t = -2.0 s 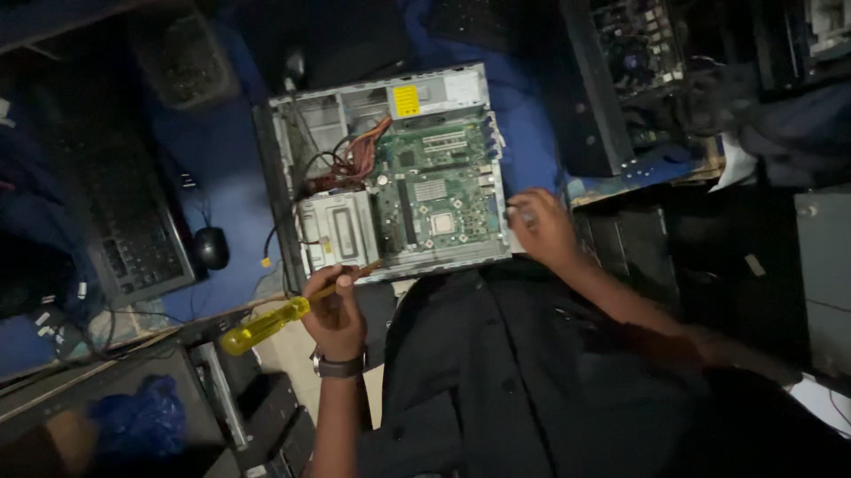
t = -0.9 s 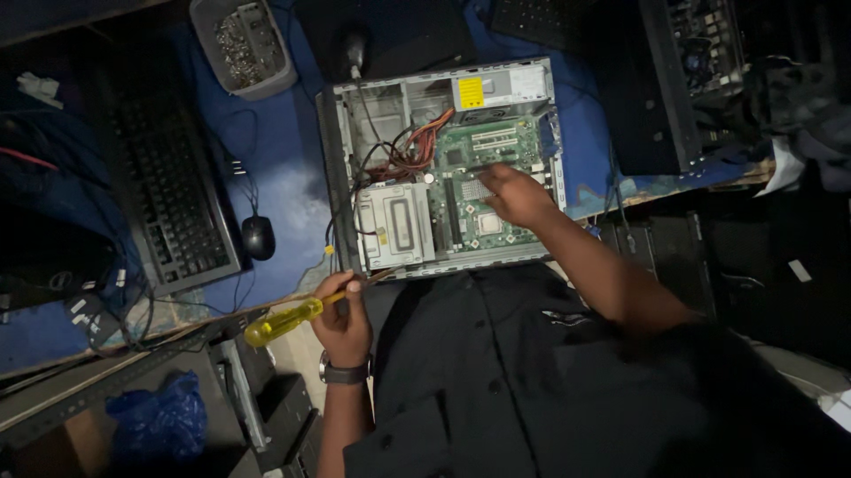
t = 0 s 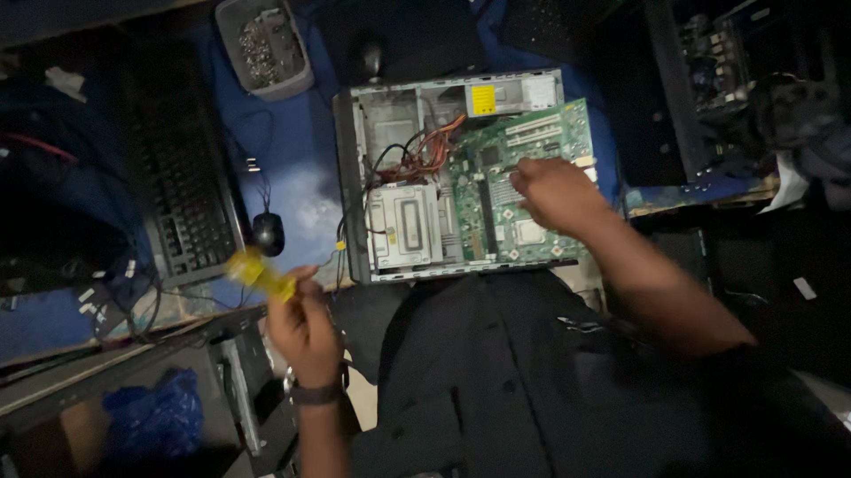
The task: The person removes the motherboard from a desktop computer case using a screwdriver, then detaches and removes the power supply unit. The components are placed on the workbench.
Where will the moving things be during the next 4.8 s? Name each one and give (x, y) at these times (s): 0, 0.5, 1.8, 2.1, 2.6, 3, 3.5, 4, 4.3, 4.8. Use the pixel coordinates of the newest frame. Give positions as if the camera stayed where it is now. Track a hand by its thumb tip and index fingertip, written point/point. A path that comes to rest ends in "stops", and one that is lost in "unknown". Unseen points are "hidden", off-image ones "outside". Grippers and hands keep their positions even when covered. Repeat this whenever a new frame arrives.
yellow-handled screwdriver: (282, 285) (354, 248) (345, 268) (347, 267) (332, 264) (285, 253) (251, 236) (212, 217) (215, 263) (528, 232)
green motherboard: (525, 182) (572, 174) (396, 195) (398, 194) (396, 196) (361, 188) (343, 173) (316, 174) stops
open silver desktop computer case: (455, 178) (455, 178) (457, 175) (457, 176) (454, 176) (427, 179) (410, 176) (381, 188) stops
left hand: (310, 284)/(312, 271) (365, 266)/(355, 254) (401, 275)/(349, 268) (395, 273)/(359, 267) (379, 267)/(345, 266) (337, 253)/(291, 246) (310, 242)/(263, 232) (256, 225)/(221, 214) (230, 270)/(221, 261) (528, 242)/(531, 228)
right hand: (522, 209)/(522, 182) (574, 186)/(563, 158) (407, 211)/(401, 173) (546, 171)/(583, 137) (559, 187)/(570, 189) (527, 205)/(539, 209) (511, 219)/(512, 223) (462, 261)/(463, 240) (461, 265)/(461, 276) (567, 219)/(540, 232)

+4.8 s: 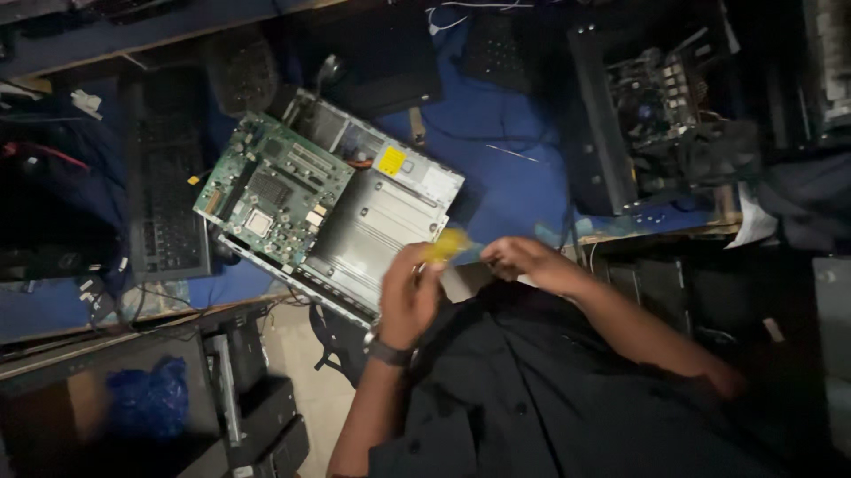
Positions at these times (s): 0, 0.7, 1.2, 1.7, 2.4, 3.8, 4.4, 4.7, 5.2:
yellow-handled screwdriver: (436, 255) (525, 254) (529, 249) (528, 249) (529, 247) (531, 239) stops
left hand: (436, 264)/(439, 251) (454, 218)/(447, 213) (466, 211)/(451, 199) (468, 210)/(452, 198) (469, 209)/(452, 196) (476, 203)/(475, 196) (479, 205)/(473, 192) (486, 203)/(478, 196) (452, 197)/(454, 187)
right hand: (501, 243)/(483, 254) (563, 282)/(555, 293) (559, 273)/(552, 283) (559, 273)/(553, 284) (558, 270)/(553, 282) (588, 246)/(569, 258) (586, 259)/(570, 271) (577, 267)/(579, 253) (573, 270)/(578, 259)

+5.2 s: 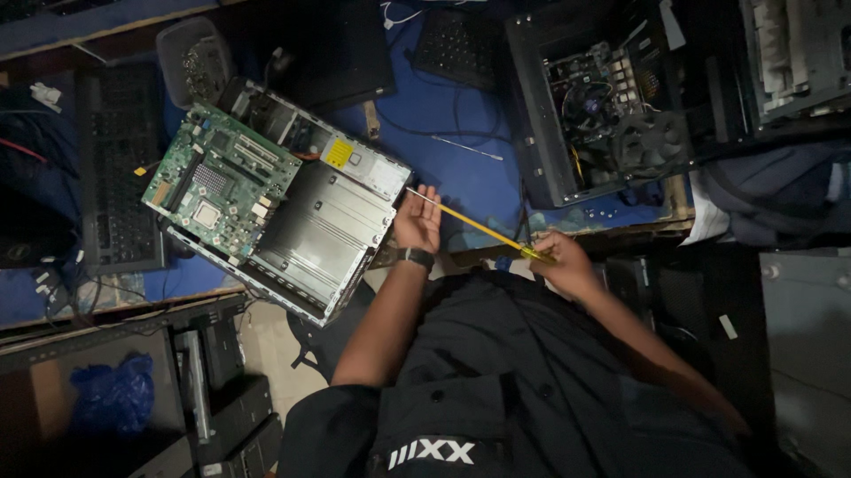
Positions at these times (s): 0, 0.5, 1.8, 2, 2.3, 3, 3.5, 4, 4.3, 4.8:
yellow-handled screwdriver: (485, 230) (485, 232) (584, 347) (585, 366) (587, 365) (567, 294) (534, 267) (489, 247) stops
left hand: (408, 191)/(412, 182) (401, 180)/(411, 176) (566, 234)/(562, 233) (571, 219)/(570, 216) (563, 241)/(565, 237) (528, 269)/(531, 260) (494, 242)/(482, 236) (438, 208)/(430, 198) (430, 204)/(421, 198) (428, 207)/(419, 200)
right hand: (529, 266)/(534, 255) (528, 264)/(530, 249) (619, 391)/(622, 376) (627, 417)/(627, 396) (623, 419)/(624, 402) (607, 328)/(608, 317) (577, 303)/(578, 290) (522, 280)/(525, 270) (511, 275)/(516, 267) (511, 276)/(516, 267)

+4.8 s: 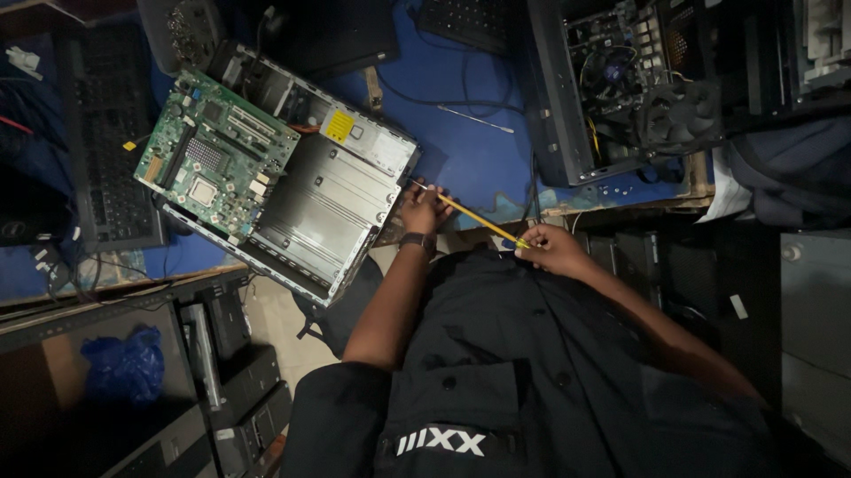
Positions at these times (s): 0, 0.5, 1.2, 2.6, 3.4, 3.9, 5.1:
yellow-handled screwdriver: (489, 224) (488, 225) (484, 222) (485, 224) (491, 225) (491, 220) (527, 216)
left hand: (434, 182)/(423, 174) (432, 182)/(422, 176) (430, 182)/(423, 171) (418, 179)/(410, 176) (392, 175)/(407, 157) (403, 172)/(413, 158) (405, 172)/(415, 160)
right hand: (518, 254)/(523, 244) (517, 253)/(523, 244) (515, 241)/(521, 261) (520, 248)/(520, 239) (527, 249)/(532, 238) (531, 247)/(535, 219) (563, 257)/(572, 236)

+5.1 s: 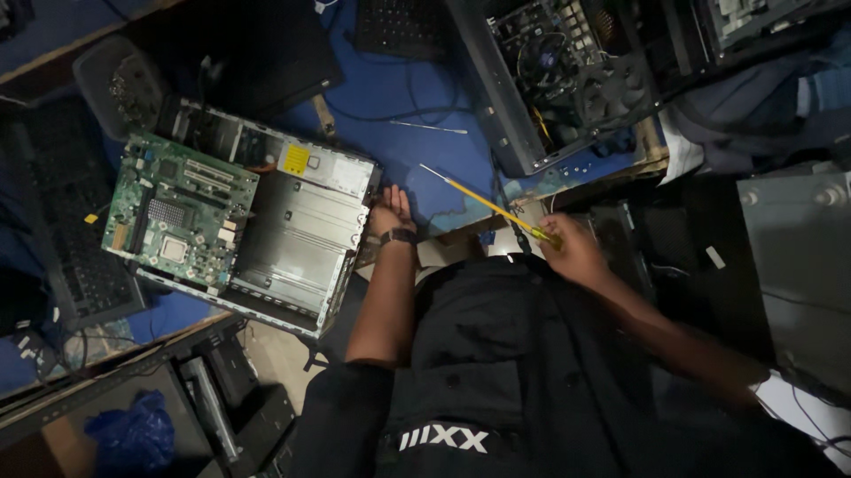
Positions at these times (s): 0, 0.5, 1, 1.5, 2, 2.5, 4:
yellow-handled screwdriver: (497, 210) (513, 218) (561, 262) (606, 296) (597, 271) (605, 281) (544, 304)
left hand: (372, 190)/(380, 176) (370, 187)/(381, 169) (491, 190)/(494, 196) (537, 185)/(528, 186) (505, 223)/(505, 218) (448, 235)/(448, 229) (475, 281)/(483, 266)
right hand: (539, 243)/(544, 221) (552, 256)/(555, 235) (607, 310)/(608, 289) (626, 344)/(634, 333) (608, 301)/(610, 300) (609, 309)/(609, 313) (562, 348)/(556, 345)

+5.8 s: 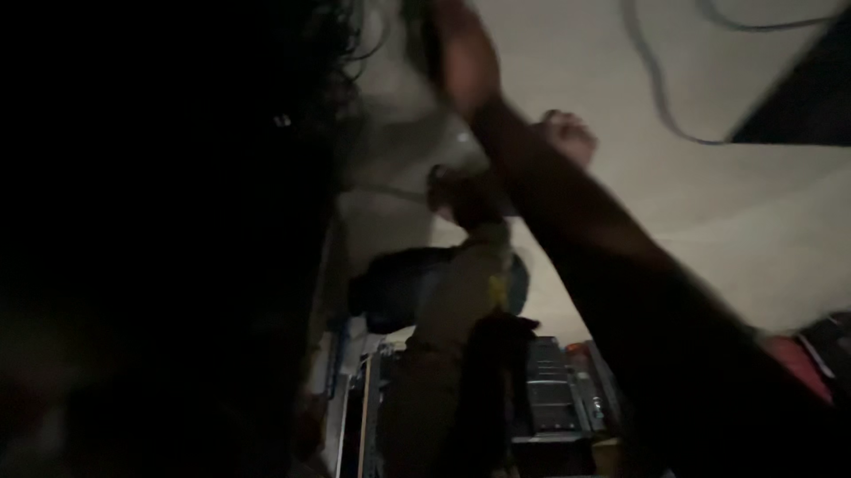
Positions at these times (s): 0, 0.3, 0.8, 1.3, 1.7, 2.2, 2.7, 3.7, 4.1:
yellow-handled screwdriver: (497, 300) (575, 436) outside outside outside outside outside outside outside
left hand: (542, 296)/(547, 267) outside/(601, 445) unknown

